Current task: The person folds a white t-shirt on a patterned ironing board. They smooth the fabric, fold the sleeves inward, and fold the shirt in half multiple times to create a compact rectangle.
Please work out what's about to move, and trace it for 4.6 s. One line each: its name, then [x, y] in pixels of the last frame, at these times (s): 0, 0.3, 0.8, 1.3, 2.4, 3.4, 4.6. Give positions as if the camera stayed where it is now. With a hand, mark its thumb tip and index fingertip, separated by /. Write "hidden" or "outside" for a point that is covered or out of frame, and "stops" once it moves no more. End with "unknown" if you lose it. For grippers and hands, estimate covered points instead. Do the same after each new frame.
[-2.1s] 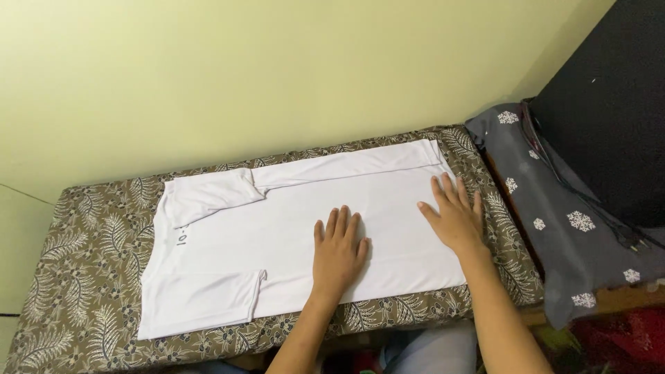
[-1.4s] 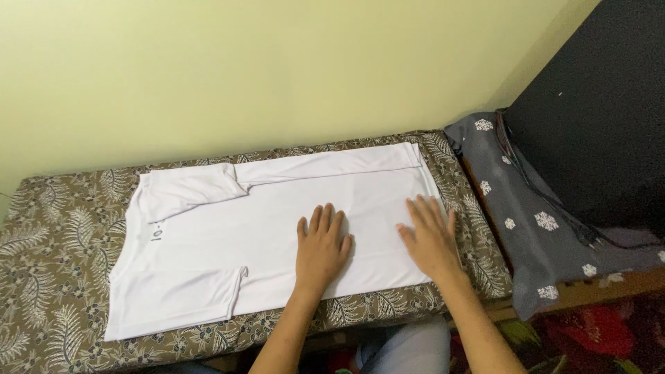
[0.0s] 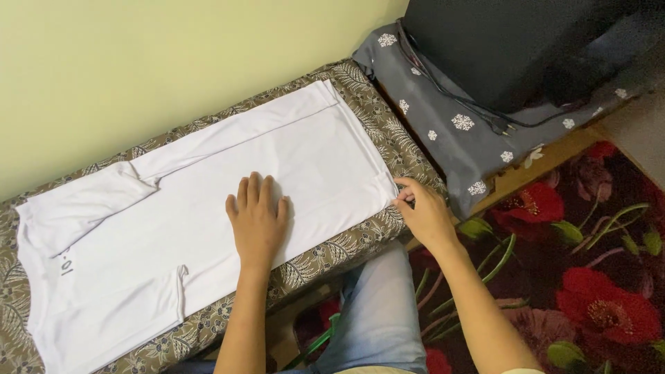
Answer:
left hand: [285, 199]/[271, 179] [285, 199]/[270, 180] [282, 202]/[268, 180] [266, 212]/[254, 182] [235, 208]/[222, 189] [293, 167]/[273, 149] [299, 163]/[284, 145]
right hand: [395, 206]/[395, 184] [404, 201]/[403, 175] [361, 189]/[372, 164] [276, 198]/[267, 169] [245, 196]/[245, 170] [306, 162]/[313, 136] [329, 142]/[338, 119]

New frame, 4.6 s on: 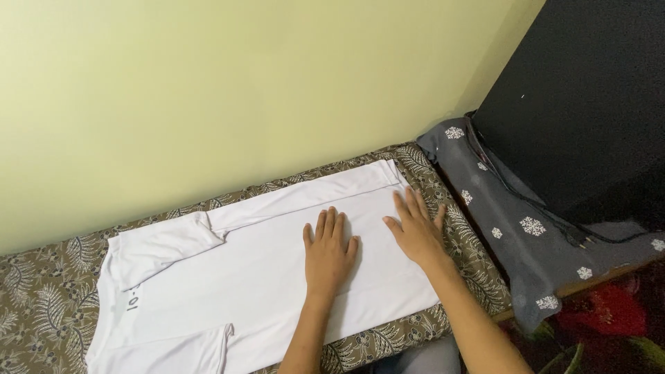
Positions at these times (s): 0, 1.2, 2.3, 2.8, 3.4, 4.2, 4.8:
left hand: [356, 236]/[342, 214] [318, 295]/[311, 268] [316, 289]/[313, 266] [316, 289]/[312, 267] [356, 289]/[345, 261] [347, 288]/[342, 264] [348, 286]/[344, 264]
right hand: [386, 217]/[397, 194] [369, 268]/[378, 240] [405, 274]/[418, 243] [418, 262]/[433, 233] [431, 258]/[437, 234] [393, 265]/[396, 239] [466, 291]/[465, 286]

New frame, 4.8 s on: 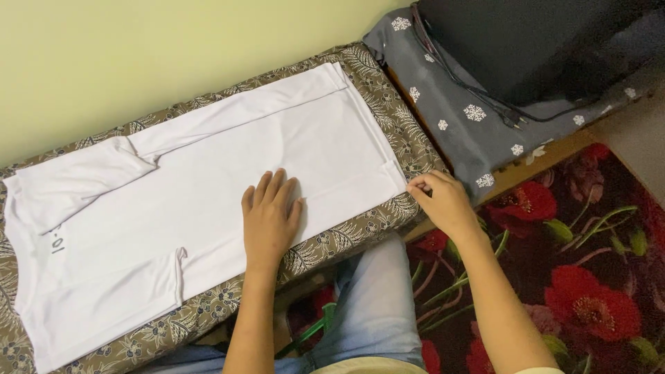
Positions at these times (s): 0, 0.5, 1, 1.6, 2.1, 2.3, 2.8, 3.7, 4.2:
left hand: [300, 201]/[295, 181] [300, 201]/[295, 181] [300, 201]/[294, 180] [299, 202]/[294, 181] [295, 204]/[291, 182] [290, 187]/[281, 165] [294, 174]/[277, 152] [260, 169]/[252, 149] [253, 168]/[245, 149]
right hand: [412, 192]/[411, 189] [412, 189]/[413, 187] [330, 199]/[333, 165] [358, 175]/[363, 146] [350, 184]/[362, 153] [351, 186]/[363, 155] [348, 183]/[355, 154] [282, 173]/[283, 146] [296, 161]/[304, 131]

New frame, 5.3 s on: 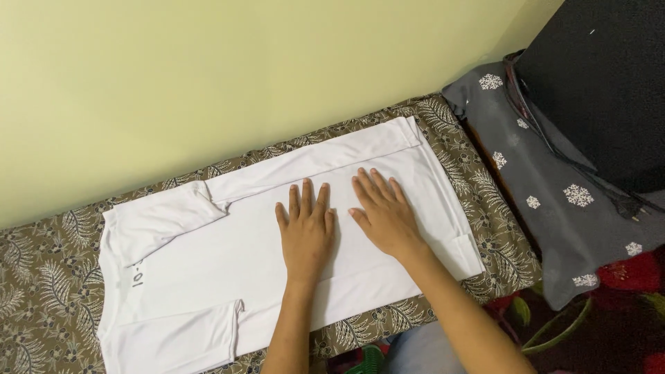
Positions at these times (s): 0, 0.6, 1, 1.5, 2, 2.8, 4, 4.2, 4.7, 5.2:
left hand: [330, 209]/[326, 185] [333, 210]/[328, 185] [335, 211]/[328, 186] [336, 228]/[327, 201] [362, 260]/[354, 231] [359, 259]/[351, 230] stops
right hand: [352, 209]/[354, 179] [425, 177]/[435, 155] [393, 254]/[397, 218] [427, 245]/[441, 212] [426, 240]/[423, 213] [397, 250]/[404, 217] [395, 262]/[402, 229] [404, 254]/[413, 221] [417, 242]/[428, 211] [378, 239]/[375, 209]

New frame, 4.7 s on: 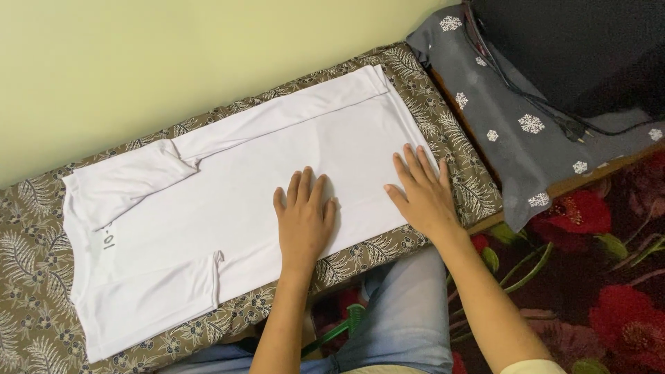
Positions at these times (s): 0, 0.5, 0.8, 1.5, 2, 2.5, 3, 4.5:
left hand: [333, 201]/[324, 177] [332, 200]/[323, 176] [326, 198]/[308, 171] [303, 169]/[300, 149] [303, 171]/[300, 152] [311, 169]/[304, 145] [344, 152]/[320, 132] [341, 155]/[332, 131]
right hand: [386, 183]/[396, 156] [349, 183]/[346, 155] [335, 180]/[334, 154] [319, 172]/[317, 147] [336, 152]/[343, 123] [360, 145]/[370, 116] [363, 142]/[370, 117] [382, 183]/[395, 148]

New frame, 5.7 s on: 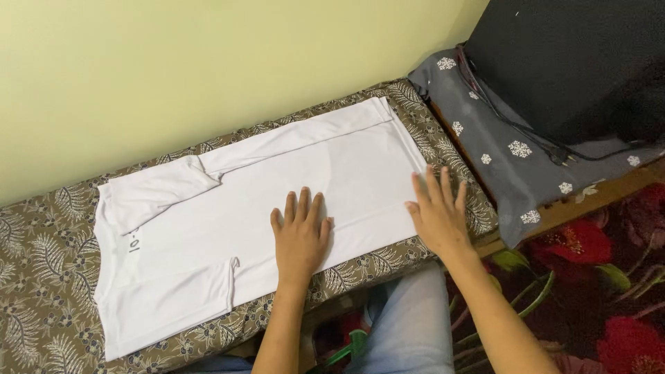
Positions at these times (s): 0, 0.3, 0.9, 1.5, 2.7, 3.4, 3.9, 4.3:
right hand: [407, 198]/[414, 173] [360, 223]/[366, 194] [392, 208]/[403, 182] [390, 206]/[395, 181] [373, 206]/[380, 183] [391, 207]/[406, 179] [364, 213]/[372, 185] [375, 212]/[383, 184]

